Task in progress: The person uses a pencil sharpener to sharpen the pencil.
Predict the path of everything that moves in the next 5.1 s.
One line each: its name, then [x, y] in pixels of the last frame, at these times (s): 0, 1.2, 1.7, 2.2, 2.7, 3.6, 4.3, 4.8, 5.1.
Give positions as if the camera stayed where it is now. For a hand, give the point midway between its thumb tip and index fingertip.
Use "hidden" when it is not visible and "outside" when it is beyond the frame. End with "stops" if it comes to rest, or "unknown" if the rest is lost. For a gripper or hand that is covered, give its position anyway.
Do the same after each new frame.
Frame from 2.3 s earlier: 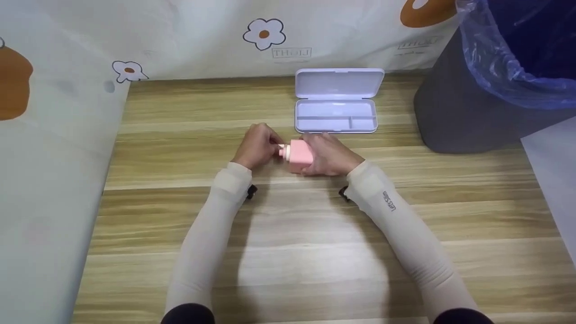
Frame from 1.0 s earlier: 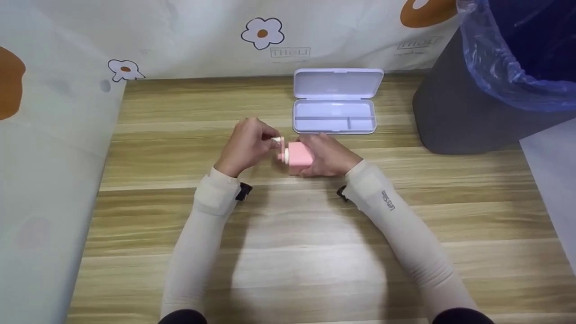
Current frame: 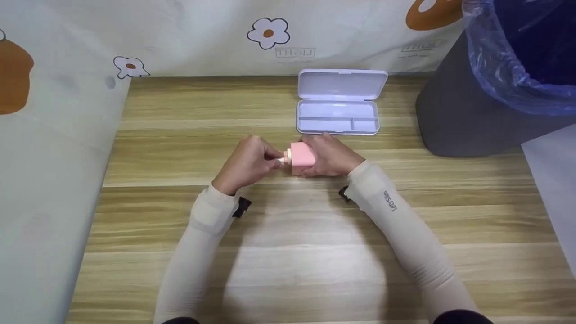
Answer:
left hand: [281, 166] [280, 184] [281, 182] [281, 178] [282, 164] [279, 140] [280, 170] [281, 177] [282, 169]

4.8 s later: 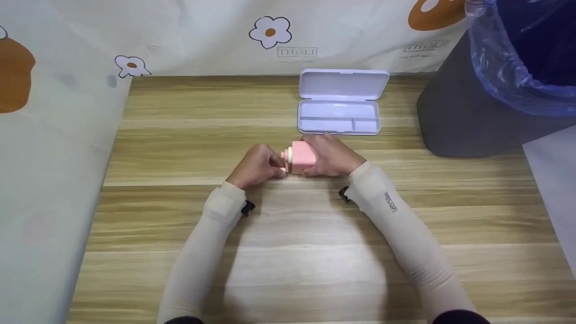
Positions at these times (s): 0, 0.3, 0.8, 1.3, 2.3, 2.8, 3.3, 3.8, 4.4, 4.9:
left hand: [283, 176] [283, 169] [280, 155] [280, 139] [280, 179] [282, 172] [279, 156] [280, 138] [281, 161] [280, 173]

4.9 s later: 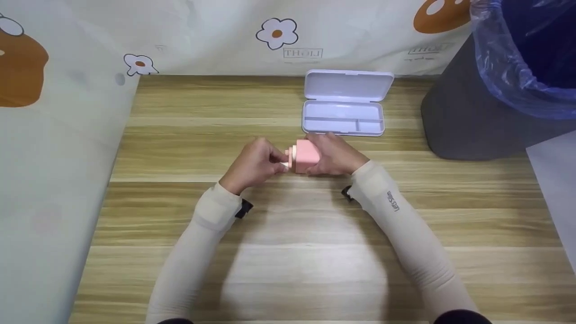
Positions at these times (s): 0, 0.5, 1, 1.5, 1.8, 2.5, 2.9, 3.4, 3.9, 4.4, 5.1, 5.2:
left hand: [284, 171] [285, 175] [285, 160] [285, 144] [285, 138] [284, 159] [282, 169] [283, 179] [285, 168] [285, 152] [286, 141] [286, 142]

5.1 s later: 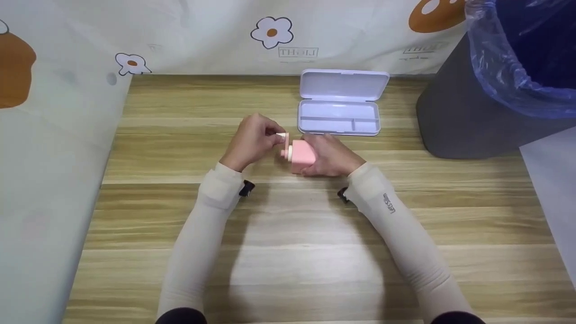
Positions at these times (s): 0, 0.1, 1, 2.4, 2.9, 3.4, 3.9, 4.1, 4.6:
left hand: [282, 142] [282, 142] [280, 172] [281, 166] [280, 154] [281, 139] [282, 144] [282, 151] [280, 174]

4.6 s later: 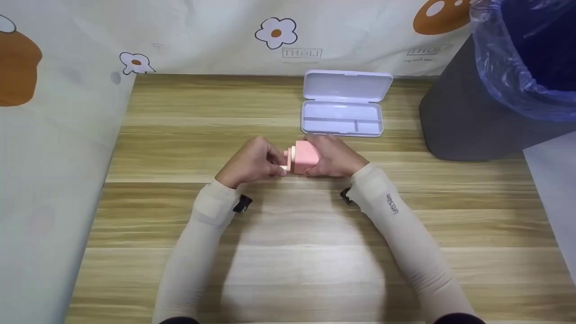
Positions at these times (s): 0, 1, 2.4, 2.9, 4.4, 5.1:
left hand: [282, 175] [283, 160] [284, 151] [282, 180] [283, 146] [285, 149]

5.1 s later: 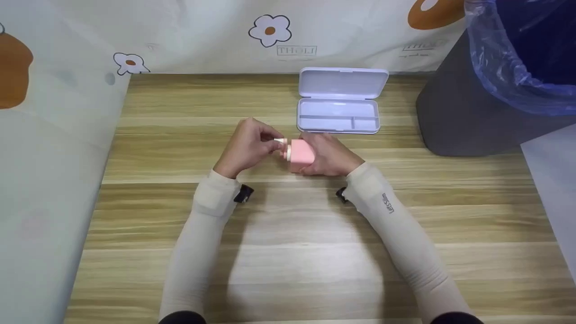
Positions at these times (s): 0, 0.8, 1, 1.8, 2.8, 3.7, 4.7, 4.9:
left hand: [281, 147] [277, 179] [278, 178] [278, 155] [280, 145] [278, 177] [280, 147] [280, 142]

